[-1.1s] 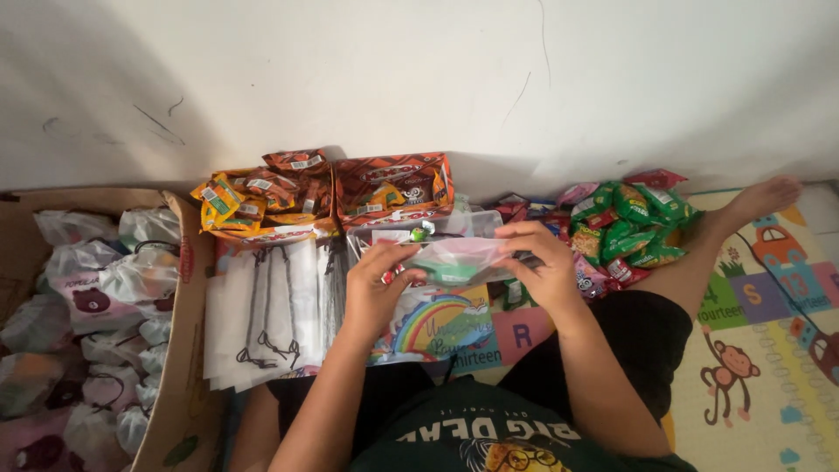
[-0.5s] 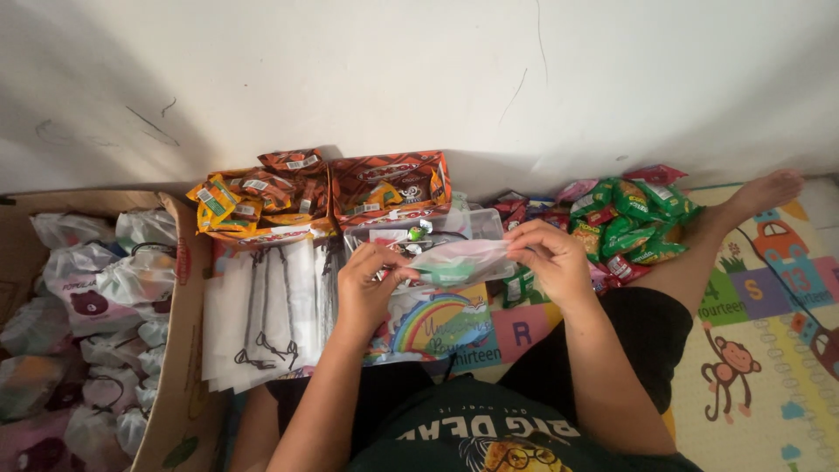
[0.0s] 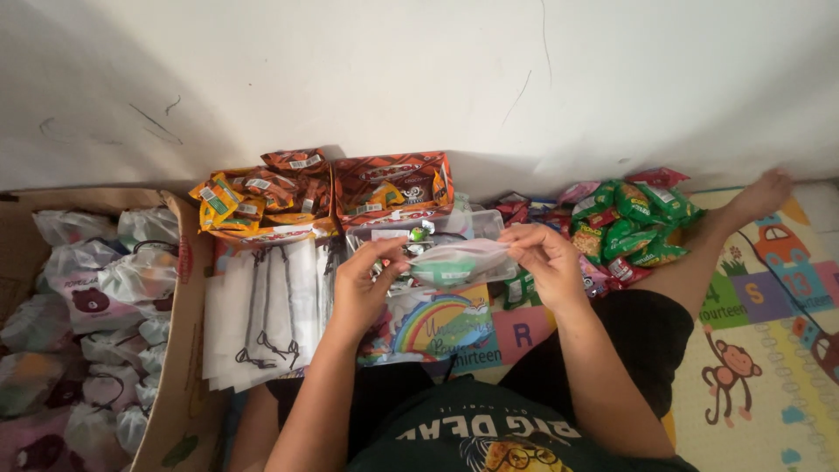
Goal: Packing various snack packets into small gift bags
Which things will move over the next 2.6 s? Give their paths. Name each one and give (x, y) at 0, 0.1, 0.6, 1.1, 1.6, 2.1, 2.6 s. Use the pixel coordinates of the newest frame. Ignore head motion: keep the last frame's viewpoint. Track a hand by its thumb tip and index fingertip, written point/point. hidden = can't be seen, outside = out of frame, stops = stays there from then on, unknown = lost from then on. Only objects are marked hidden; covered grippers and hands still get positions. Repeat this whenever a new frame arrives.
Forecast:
left hand: (410, 265)/(407, 239) (406, 262)/(406, 246) (432, 280)/(422, 249) (432, 267)/(426, 268) (443, 271)/(442, 273) (430, 272)/(420, 271) (409, 263)/(408, 271)
right hand: (506, 246)/(513, 247) (506, 249)/(513, 248) (498, 251)/(505, 231) (471, 264)/(475, 259) (462, 273)/(463, 263) (478, 264)/(483, 266) (495, 258)/(506, 263)

